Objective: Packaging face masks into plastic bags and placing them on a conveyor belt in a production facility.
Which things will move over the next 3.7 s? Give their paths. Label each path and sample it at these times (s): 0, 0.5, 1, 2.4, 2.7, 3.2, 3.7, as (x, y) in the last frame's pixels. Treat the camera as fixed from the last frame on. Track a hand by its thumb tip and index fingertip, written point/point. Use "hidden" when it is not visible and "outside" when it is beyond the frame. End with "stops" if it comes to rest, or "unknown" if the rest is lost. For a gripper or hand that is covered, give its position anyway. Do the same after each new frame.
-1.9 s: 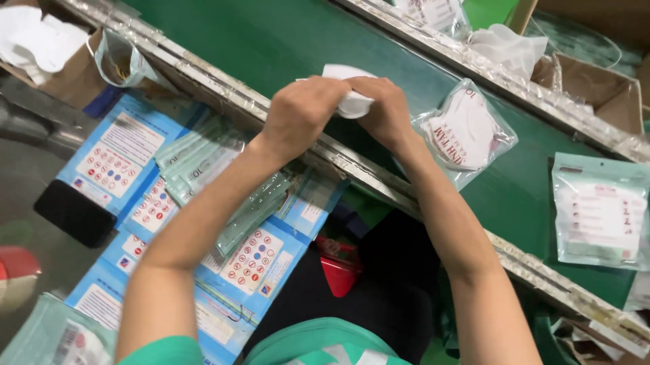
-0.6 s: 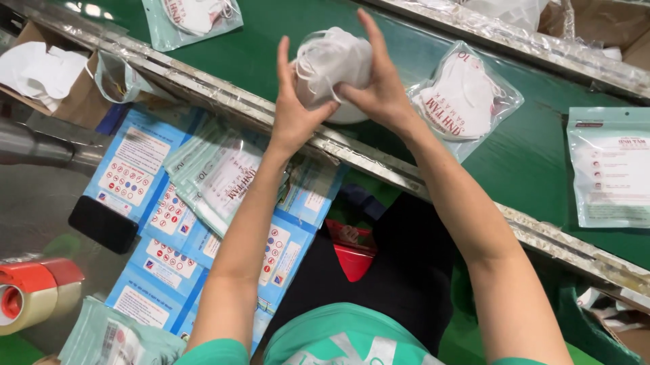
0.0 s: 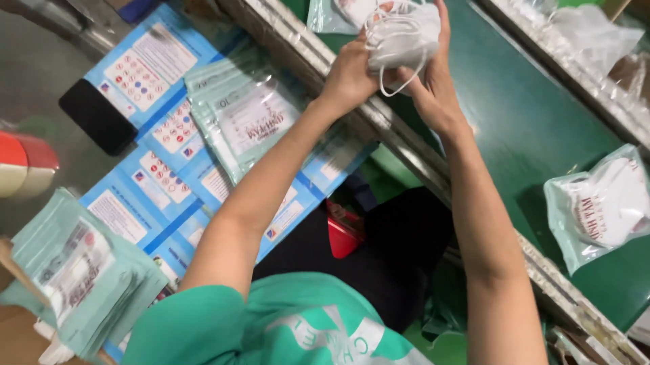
stack of white face masks: (402, 39) (402, 73) (295, 148) (294, 128) (309, 97) (330, 150) (355, 212)
mint-green printed plastic bag: (254, 122) (268, 121) (267, 115) (260, 82) (312, 95) (354, 171) (359, 200)
left hand: (399, 69)/(390, 26) (291, 143)/(288, 137) (288, 147)/(290, 131) (289, 135)/(284, 119) (348, 200)/(348, 195) (332, 178)/(332, 166) (324, 181)/(324, 177)
right hand: (399, 76)/(447, 7) (435, 52)/(435, 49) (315, 140)/(313, 134) (330, 157)/(324, 141) (354, 148)/(345, 139) (371, 175)/(379, 160) (415, 173)/(414, 173)

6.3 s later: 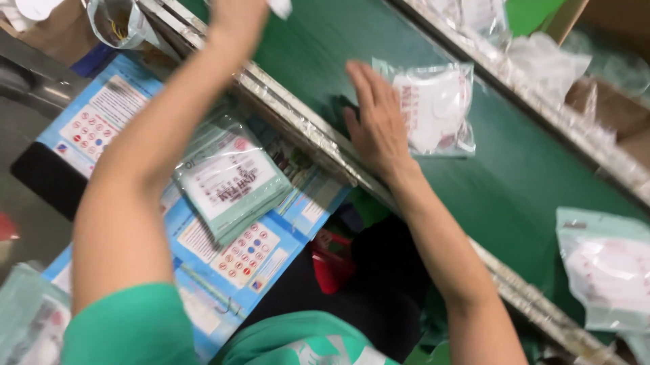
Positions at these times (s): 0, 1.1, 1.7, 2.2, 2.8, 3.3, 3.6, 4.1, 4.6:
stack of white face masks: hidden (340, 79) (345, 89) (341, 111) (252, 206) (283, 196) (276, 196) (262, 163) (289, 205)
mint-green printed plastic bag: (232, 180) (232, 180) (232, 180) (232, 161) (221, 162) (259, 140) (220, 148) (262, 148) (304, 223)
right hand: (346, 116)/(350, 71) (334, 123)/(394, 48) (334, 123)/(380, 60) (366, 99)/(366, 99) (264, 198)/(272, 172) (301, 193)/(307, 178) (297, 196)/(308, 171) (311, 204)/(302, 196) (335, 235)/(351, 216)

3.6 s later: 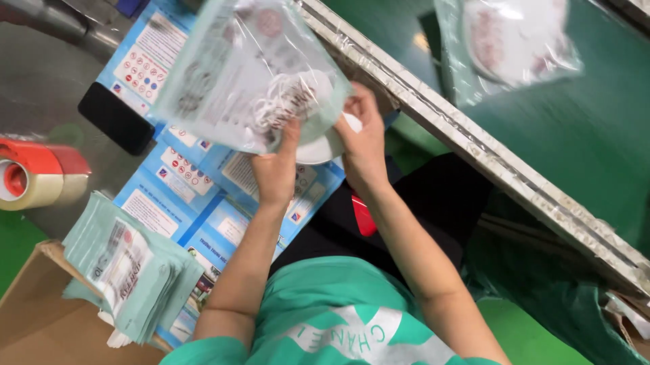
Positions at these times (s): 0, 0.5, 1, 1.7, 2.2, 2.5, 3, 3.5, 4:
stack of white face masks: (308, 117) (292, 79) (321, 118) (367, 180) (546, 166) hidden hidden hidden hidden
mint-green printed plastic bag: (252, 76) (292, 73) (333, 141) (369, 164) (534, 169) hidden hidden hidden hidden
fanned stack of mint-green plastic bags: (249, 83) (249, 83) (249, 83) (249, 83) (249, 83) (249, 83) (260, 99) (260, 93) (250, 104)
thick stack of mint-green plastic bags: (127, 266) (127, 266) (127, 266) (127, 266) (127, 266) (127, 266) (127, 266) (127, 266) (121, 235)
left hand: (296, 121)/(277, 99) (365, 195)/(364, 180) (295, 153)/(293, 141) (343, 166)/(344, 165) (333, 172)/(306, 130) (237, 152)/(191, 143) (250, 121)/(221, 106) (216, 143)/(183, 127) (110, 263)/(103, 267)
right hand: (328, 113)/(340, 88) (344, 121)/(335, 116) (369, 141)/(385, 113) (400, 144)/(404, 139) (560, 172)/(604, 199) (388, 121)/(393, 103) (305, 70)/(302, 51) (300, 74)/(296, 52) (297, 87)/(289, 69)

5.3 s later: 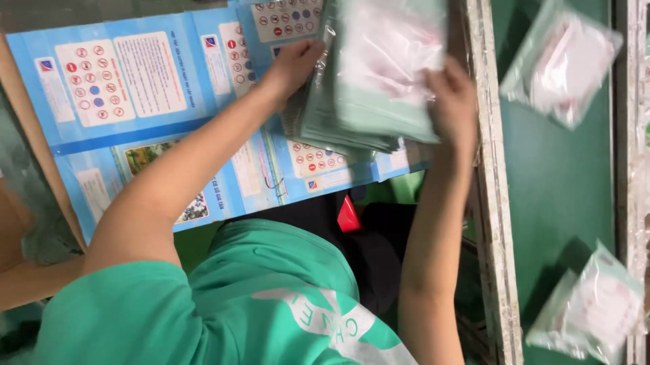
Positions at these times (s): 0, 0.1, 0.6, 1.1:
fanned stack of mint-green plastic bags: (330, 117) (340, 119) (352, 110) (356, 91)
thick stack of mint-green plastic bags: (388, 61) (366, 66) (368, 74) (392, 56)
left hand: (322, 51)/(327, 57) (308, 34)/(317, 37) (333, 45)/(334, 30) (330, 17)/(354, 23)
right hand: (435, 79)/(430, 72) (406, 84)/(409, 69) (398, 90)/(407, 63) (448, 63)/(425, 50)

